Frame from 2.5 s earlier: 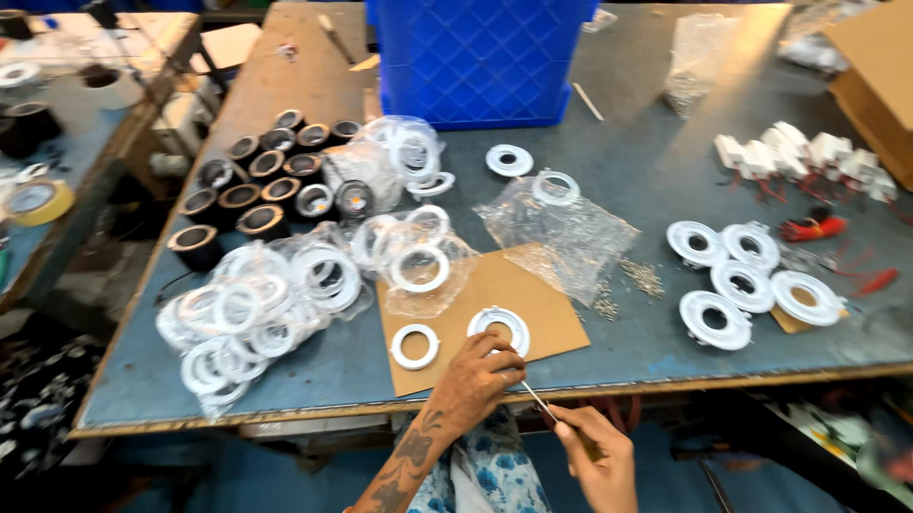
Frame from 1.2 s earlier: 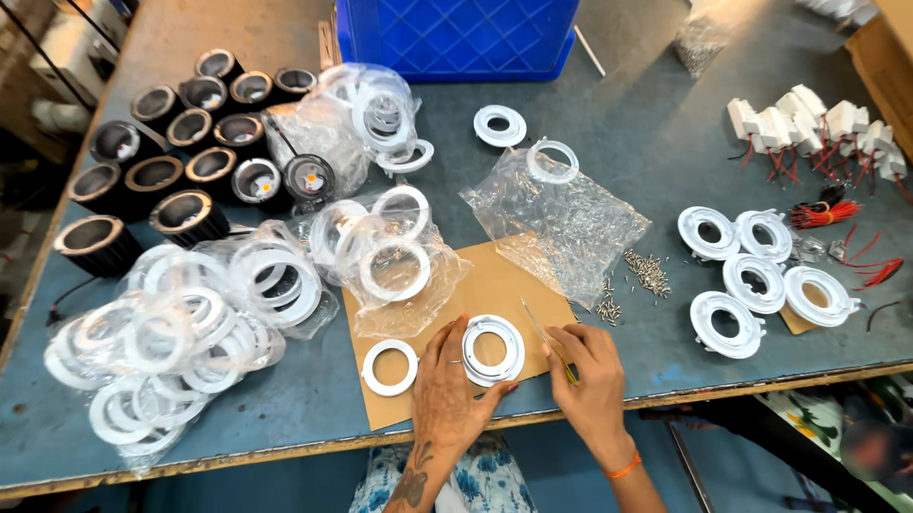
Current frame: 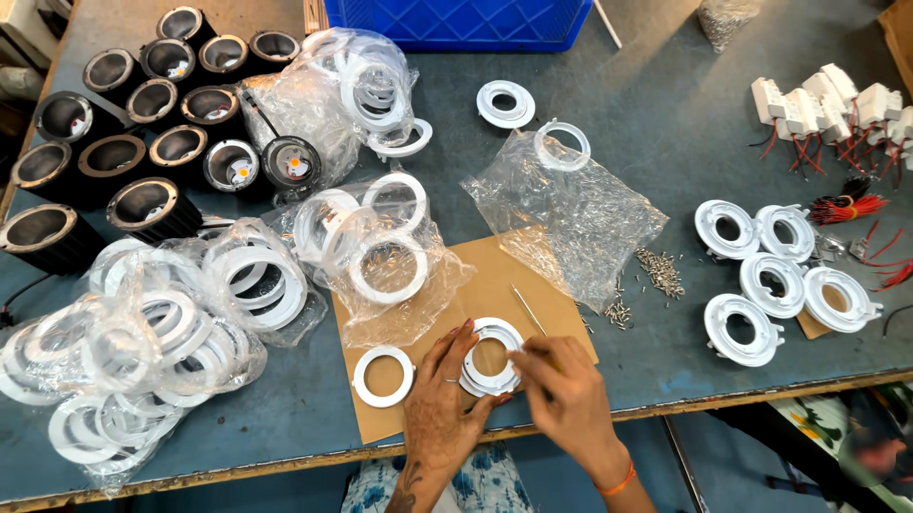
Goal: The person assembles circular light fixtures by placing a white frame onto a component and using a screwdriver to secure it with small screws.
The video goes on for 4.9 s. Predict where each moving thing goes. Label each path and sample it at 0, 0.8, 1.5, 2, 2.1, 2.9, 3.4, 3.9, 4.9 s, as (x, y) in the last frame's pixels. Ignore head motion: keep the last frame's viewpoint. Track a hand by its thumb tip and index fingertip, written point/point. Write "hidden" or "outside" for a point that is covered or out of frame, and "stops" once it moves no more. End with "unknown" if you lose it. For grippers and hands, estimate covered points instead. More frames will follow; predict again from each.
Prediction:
yellow-handled screwdriver: (539, 326) (552, 343) (572, 417) (538, 450) (537, 447) (534, 443) (535, 442) (524, 438) (532, 438)
left hand: (504, 403)/(473, 333) (506, 391)/(469, 334) (494, 404)/(489, 369) (498, 404)/(506, 381) (498, 404)/(506, 381) (493, 398)/(503, 377) (497, 396)/(503, 378) (494, 399)/(506, 384) (494, 402)/(503, 388)
right hand: (525, 372)/(514, 354) (566, 377)/(570, 352) (586, 447)/(577, 428) (558, 479)/(549, 439) (555, 475)/(549, 437) (548, 471)/(544, 432) (540, 465)/(540, 434) (531, 455)/(514, 445) (545, 455)/(539, 444)

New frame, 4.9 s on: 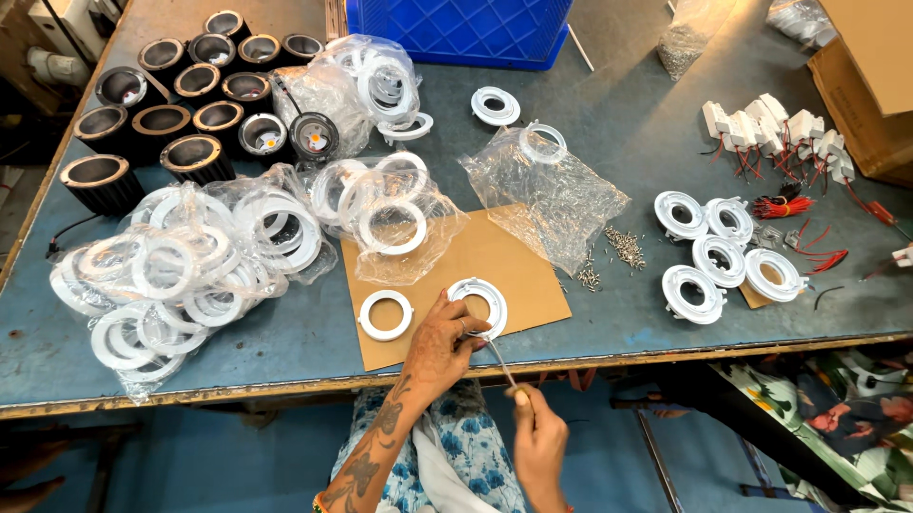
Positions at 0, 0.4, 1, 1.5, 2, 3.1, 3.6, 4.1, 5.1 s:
white circular light fixture frame: (476, 309) (477, 304) (476, 296) (476, 295) (474, 294) (476, 286) (478, 287) (480, 297) (480, 302)
yellow-handled screwdriver: (512, 382) (519, 383) (520, 367) (523, 364) (521, 363) (514, 348) (512, 359) (515, 368) (507, 368)
left hand: (480, 342)/(488, 327) (482, 339)/(488, 324) (480, 327)/(488, 313) (480, 322)/(485, 312) (479, 321)/(489, 310) (479, 314)/(487, 301) (480, 314)/(489, 302) (480, 327)/(493, 317) (480, 332)/(491, 320)
right hand: (523, 394)/(519, 388) (514, 392)/(524, 387) (524, 373)/(531, 371) (526, 371)/(534, 360) (524, 376)/(527, 361) (519, 370)/(513, 344) (507, 363)/(513, 351) (520, 369)/(517, 356) (506, 388)/(508, 365)

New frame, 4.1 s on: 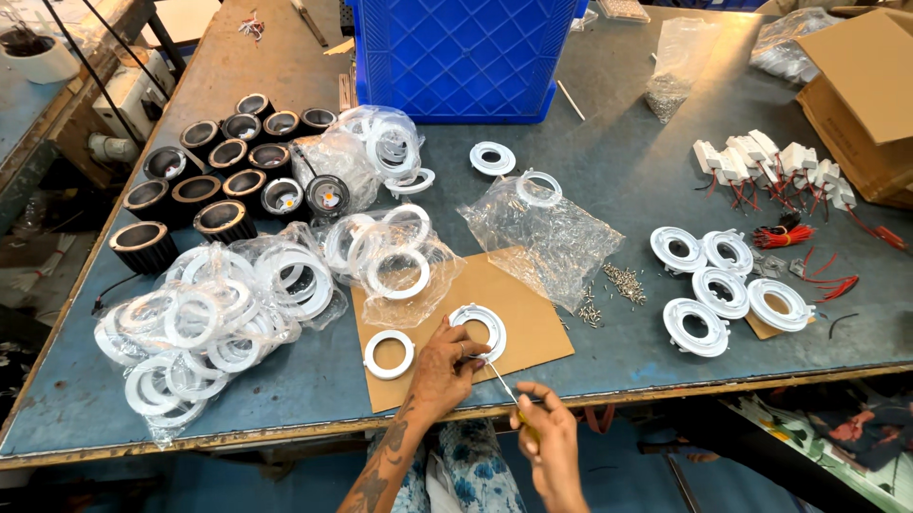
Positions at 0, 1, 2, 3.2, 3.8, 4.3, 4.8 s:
white circular light fixture frame: (476, 332) (476, 336) (473, 341) (478, 343) (473, 317) (472, 316) (471, 307)
yellow-handled screwdriver: (515, 402) (506, 401) (505, 412) (509, 410) (527, 400) (537, 330) hidden
left hand: (478, 362)/(489, 351) (478, 366)/(488, 354) (475, 368)/(484, 358) (478, 368)/(490, 354) (466, 329)/(470, 319) (463, 325)/(467, 321) (463, 316)/(468, 311)
right hand: (520, 403)/(517, 389) (506, 421)/(506, 398) (500, 418)/(511, 402) (507, 422)/(510, 399) (519, 411)/(523, 384) (540, 359)/(533, 330) (481, 313)/(483, 307)

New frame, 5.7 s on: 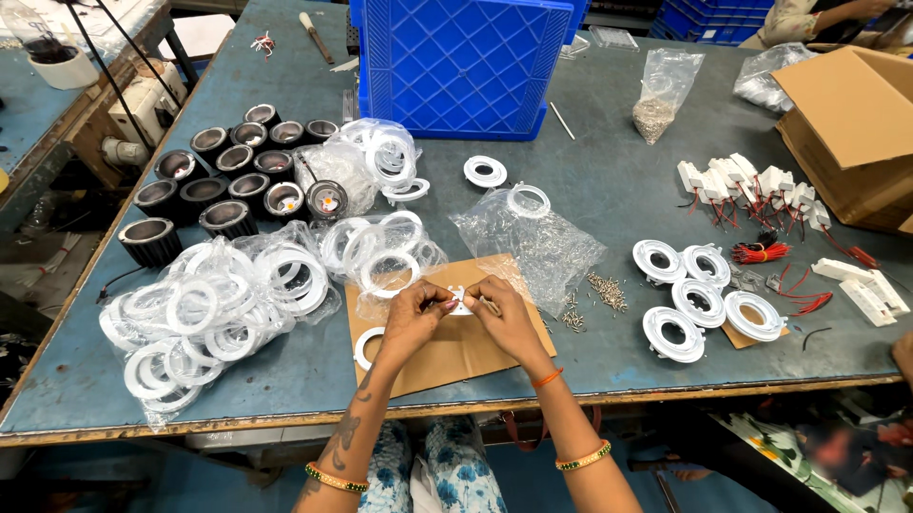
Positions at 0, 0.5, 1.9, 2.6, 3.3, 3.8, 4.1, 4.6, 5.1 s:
yellow-handled screwdriver: hidden hidden hidden (540, 361) (558, 374) (537, 414) (529, 419) (517, 419) (504, 418)
left hand: (451, 304)/(450, 299) (454, 306)/(451, 300) (458, 303)/(459, 299) (464, 338)/(472, 327) (463, 356)/(466, 339) (462, 388)/(466, 383) (466, 389)/(470, 379) (442, 342)/(445, 343) (460, 349)/(466, 343)
right hand: (467, 303)/(469, 299) (466, 302)/(470, 297) (468, 299)/(481, 267) (538, 370)/(540, 356) (563, 390)/(564, 376) (546, 424)/(546, 409) (538, 430)/(537, 415) (525, 431)/(521, 418) (502, 424)/(500, 408)

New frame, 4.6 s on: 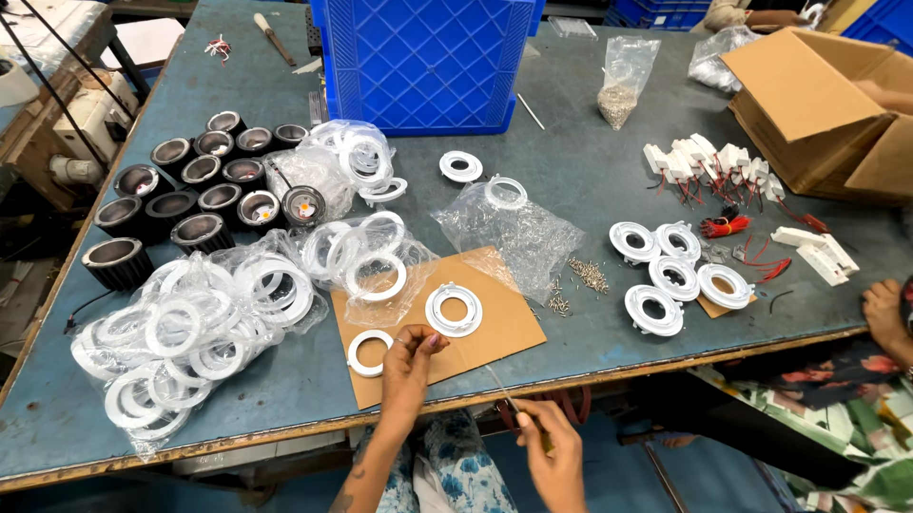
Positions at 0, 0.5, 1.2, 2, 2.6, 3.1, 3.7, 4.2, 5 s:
yellow-handled screwdriver: (514, 403) (502, 404) (485, 387) (489, 389) (499, 387) (519, 385) (520, 387) (505, 386) (498, 349)
left hand: (435, 336)/(439, 337) (453, 341)/(459, 335) (446, 340)/(458, 342) (449, 341)/(461, 342) (461, 345)/(463, 332) (463, 338)/(460, 322) (464, 335)/(467, 322) (462, 330)/(467, 322) (454, 298)/(456, 294)
right hand: (523, 414)/(517, 403) (501, 409)/(497, 394) (484, 394)/(481, 369) (484, 396)/(481, 369) (510, 388)/(494, 371) (532, 389)/(516, 372) (532, 393)/(516, 377) (515, 393)/(503, 376) (500, 360)/(496, 339)

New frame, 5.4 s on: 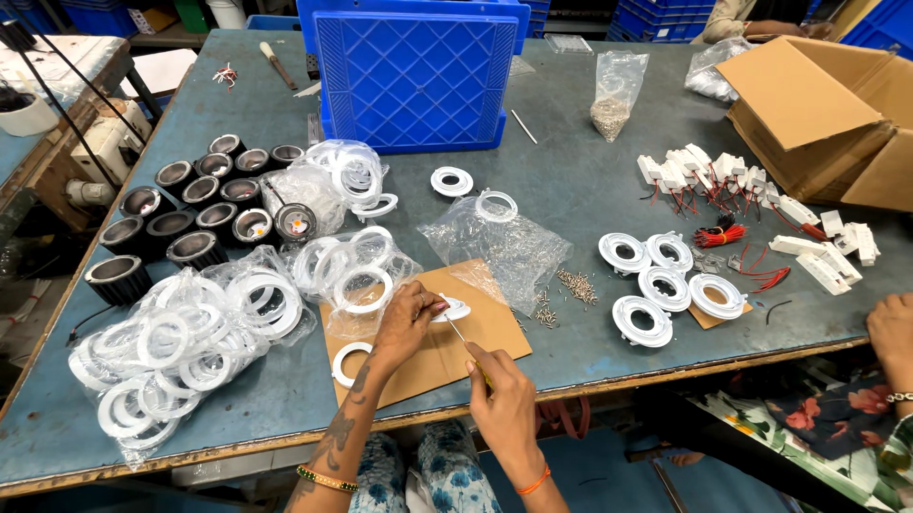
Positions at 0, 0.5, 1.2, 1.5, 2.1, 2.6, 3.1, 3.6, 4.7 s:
white circular light fixture frame: (445, 309) (448, 310) (449, 311) (448, 310) (459, 327) (448, 322) stops
yellow-handled screwdriver: (472, 355) (474, 353) (475, 352) (476, 360) (481, 377) (499, 381) (552, 397) (580, 396) (577, 405)
left hand: (440, 308)/(443, 302) (440, 312)/(447, 305) (442, 313)/(449, 306) (439, 314)/(446, 308) (455, 333)/(461, 325) (446, 342)/(453, 334) (460, 360)/(458, 352) (513, 321)/(523, 316) (517, 289)/(516, 288)
right hand: (472, 363)/(469, 343) (477, 363)/(472, 344) (476, 361)/(471, 342) (474, 362)/(476, 353) (491, 372)/(470, 375) (501, 385)/(501, 378) (542, 395)/(541, 381) (578, 405)/(577, 395) (576, 414)/(573, 402)

